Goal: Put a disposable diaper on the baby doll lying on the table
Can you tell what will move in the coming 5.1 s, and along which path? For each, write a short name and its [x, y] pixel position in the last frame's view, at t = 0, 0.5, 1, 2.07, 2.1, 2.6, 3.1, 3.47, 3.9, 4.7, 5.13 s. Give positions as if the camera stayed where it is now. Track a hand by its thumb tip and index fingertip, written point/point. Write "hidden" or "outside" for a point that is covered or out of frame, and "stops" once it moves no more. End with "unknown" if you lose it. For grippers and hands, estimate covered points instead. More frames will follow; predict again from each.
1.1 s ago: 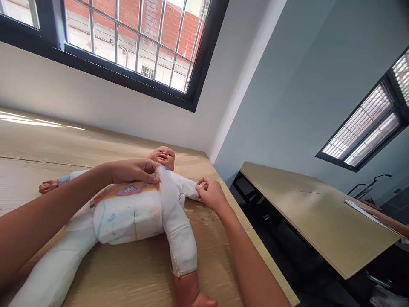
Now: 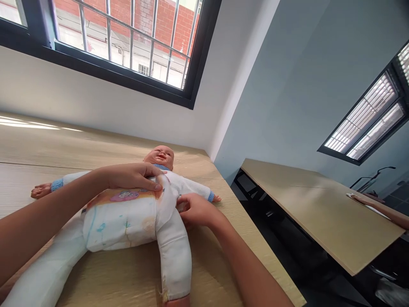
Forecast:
white printed disposable diaper: [127, 217] [125, 219] [132, 224] [133, 222] [132, 223] [123, 238] [133, 222] [138, 224] [139, 227] [138, 231] [138, 232]
right hand: [177, 218]/[173, 214] [182, 222]/[179, 224] [187, 210]/[199, 212] [179, 202]/[184, 200] [178, 205]/[181, 201] [157, 254]/[151, 207] [165, 229]/[164, 214] [167, 197]/[170, 199] [181, 203]/[192, 207] [183, 207]/[185, 201] [190, 204]/[193, 195]

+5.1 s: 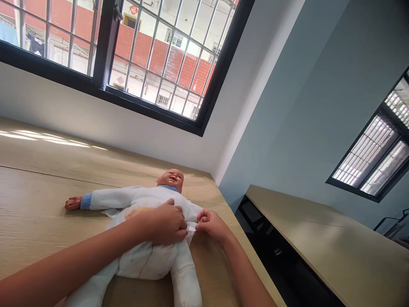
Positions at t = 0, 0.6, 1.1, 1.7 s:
left hand: [184, 230]/[173, 237] [183, 232]/[183, 231] [180, 233]/[190, 215] [173, 229]/[188, 207]
right hand: [196, 228]/[199, 219] [189, 222]/[197, 215] [180, 219]/[186, 210] [174, 217]/[165, 218]

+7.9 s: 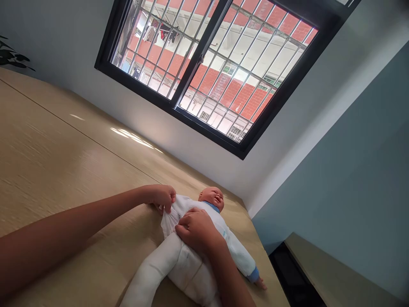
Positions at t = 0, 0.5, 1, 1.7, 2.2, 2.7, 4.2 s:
white printed disposable diaper: [190, 266] [191, 264] [191, 263] [193, 263] [194, 263] [194, 266] [197, 260]
left hand: [168, 212]/[172, 202] [186, 218]/[190, 213] unknown
right hand: [178, 226]/[176, 234] [173, 228]/[170, 226] [192, 233]/[184, 226] [198, 228]/[192, 222] [206, 222]/[206, 216] [206, 229]/[205, 226] [214, 236]/[226, 254]

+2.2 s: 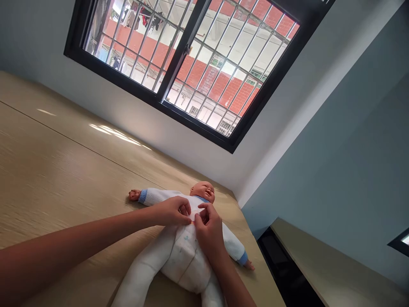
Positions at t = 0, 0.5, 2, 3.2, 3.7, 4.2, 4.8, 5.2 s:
white printed disposable diaper: [186, 255] [187, 257] [190, 252] [193, 250] stops
left hand: [190, 222]/[188, 216] [190, 223]/[193, 231] [195, 222]/[193, 217] [185, 230]/[186, 233] [171, 228]/[184, 226] [175, 224]/[184, 226] [175, 224]/[182, 227] [177, 222]/[178, 228]
right hand: [197, 215]/[197, 210] [197, 222]/[196, 219] [205, 227]/[217, 243] [215, 226]/[222, 240] [212, 259]/[218, 251] [212, 254]/[219, 252] [207, 243]/[219, 248] [209, 244]/[220, 249]

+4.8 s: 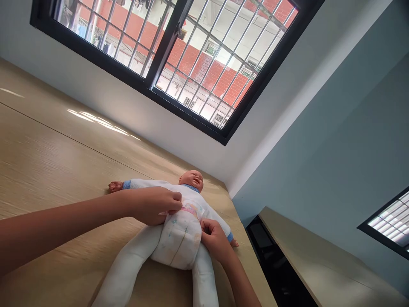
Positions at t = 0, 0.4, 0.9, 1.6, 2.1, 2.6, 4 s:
left hand: [162, 213]/[169, 216] [165, 211]/[165, 217] [163, 210]/[163, 217] [170, 212]/[185, 219] [170, 210]/[184, 221] [167, 208]/[177, 218] [183, 205]/[174, 207]
right hand: [196, 231]/[208, 235] [197, 231]/[208, 236] [199, 232]/[208, 236] [199, 223]/[192, 222] [200, 224]/[190, 221] [201, 223]/[193, 222] [199, 216]/[201, 225]

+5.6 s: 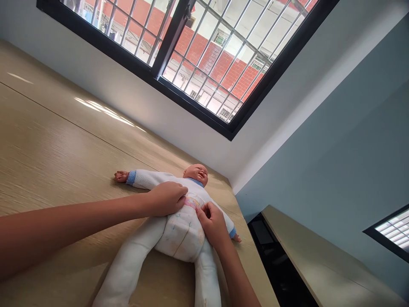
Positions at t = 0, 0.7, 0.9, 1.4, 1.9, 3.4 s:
white printed disposable diaper: [183, 229] [185, 227] [184, 227] [182, 225] [183, 226] [161, 270]
left hand: [184, 197]/[178, 201] [183, 197]/[178, 201] [184, 197]/[178, 201] [155, 189]/[157, 188] [186, 192]/[182, 186] [170, 228]/[184, 209]

